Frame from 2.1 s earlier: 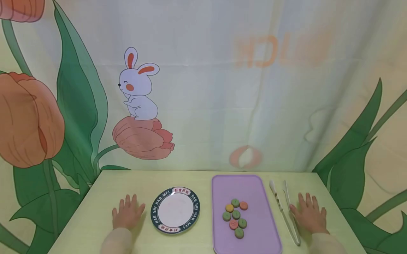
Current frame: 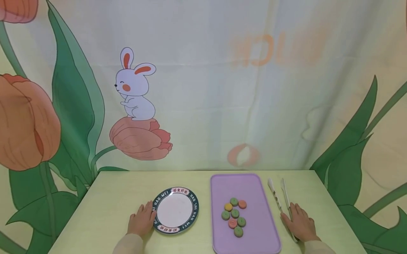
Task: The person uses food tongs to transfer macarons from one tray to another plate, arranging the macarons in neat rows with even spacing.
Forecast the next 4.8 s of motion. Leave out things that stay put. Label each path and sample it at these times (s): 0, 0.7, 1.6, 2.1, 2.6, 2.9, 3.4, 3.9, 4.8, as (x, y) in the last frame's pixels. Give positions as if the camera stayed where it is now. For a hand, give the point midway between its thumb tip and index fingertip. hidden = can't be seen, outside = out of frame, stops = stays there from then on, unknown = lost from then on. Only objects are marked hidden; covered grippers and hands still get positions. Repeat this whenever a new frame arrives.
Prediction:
white food tongs: (283, 208) (283, 208) (282, 203) (282, 201) (283, 199) (283, 198) (280, 195) (277, 196) (270, 199)
right hand: (273, 200) (273, 202) (277, 207) (278, 204) (280, 201) (281, 200) (278, 197) (275, 196) (269, 199)

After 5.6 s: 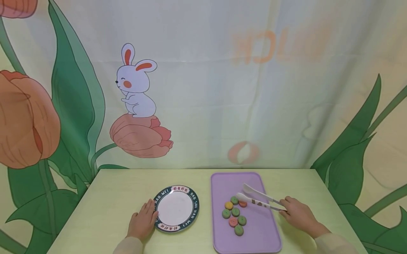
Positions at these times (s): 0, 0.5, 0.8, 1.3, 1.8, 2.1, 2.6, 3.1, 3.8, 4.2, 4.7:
white food tongs: (267, 202) (264, 202) (263, 202) (262, 203) (260, 203) (260, 202) (259, 203) (259, 203) (259, 203) (258, 201) (254, 199)
right hand: (267, 200) (266, 200) (264, 199) (263, 199) (261, 199) (261, 199) (261, 199) (260, 200) (260, 199) (260, 198) (257, 195)

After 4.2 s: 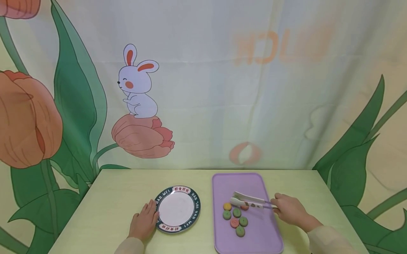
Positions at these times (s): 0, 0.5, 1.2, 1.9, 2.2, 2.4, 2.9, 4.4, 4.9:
white food tongs: (259, 202) (256, 200) (248, 196) (241, 196) (237, 195) (234, 195) (229, 195) (215, 197) (211, 197)
green macaron: (237, 198) (232, 195) (225, 192) (218, 192) (215, 191) (212, 191) (207, 191) (194, 195) (190, 195)
right hand: (261, 199) (258, 196) (251, 194) (245, 192) (242, 191) (239, 191) (234, 190) (221, 193) (219, 193)

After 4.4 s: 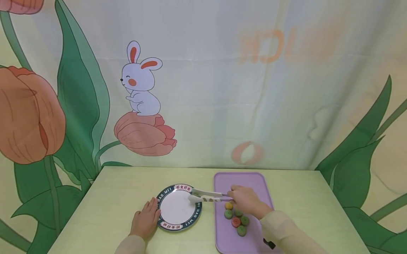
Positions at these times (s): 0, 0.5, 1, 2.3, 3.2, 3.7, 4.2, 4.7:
white food tongs: (216, 196) (213, 196) (210, 197) (206, 196) (206, 196) (206, 195) (207, 194) (211, 197)
green macaron: (195, 194) (192, 194) (189, 194) (186, 194) stops
right hand: (223, 192) (220, 192) (217, 192) (212, 190) (212, 190) (212, 188) (216, 188) (220, 190)

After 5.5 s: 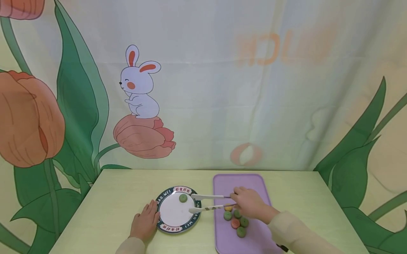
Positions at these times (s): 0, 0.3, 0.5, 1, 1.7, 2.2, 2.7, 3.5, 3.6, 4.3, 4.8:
white food tongs: (218, 202) (222, 202) (224, 202) (229, 203) (235, 206) (239, 207) (244, 209) (251, 211) (252, 211) (256, 211) (254, 214)
right hand: (226, 195) (229, 195) (232, 194) (235, 196) (240, 199) (244, 200) (249, 202) (255, 204) (255, 204) (259, 205) (258, 207)

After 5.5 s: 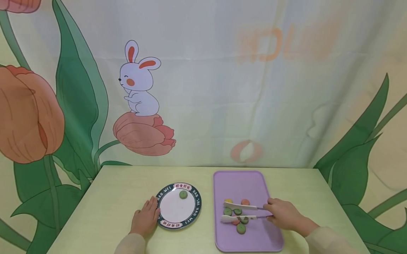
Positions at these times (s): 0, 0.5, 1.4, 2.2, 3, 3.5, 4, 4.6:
white food tongs: (252, 212) (252, 212) (254, 211) (250, 204) (239, 200) (235, 201) (230, 201) (224, 202)
green macaron: (228, 212) (228, 211) (229, 211) (225, 204) (215, 201) (211, 202) (206, 202) (201, 203)
right hand: (256, 205) (256, 205) (258, 203) (254, 197) (246, 193) (241, 194) (235, 194) (232, 193)

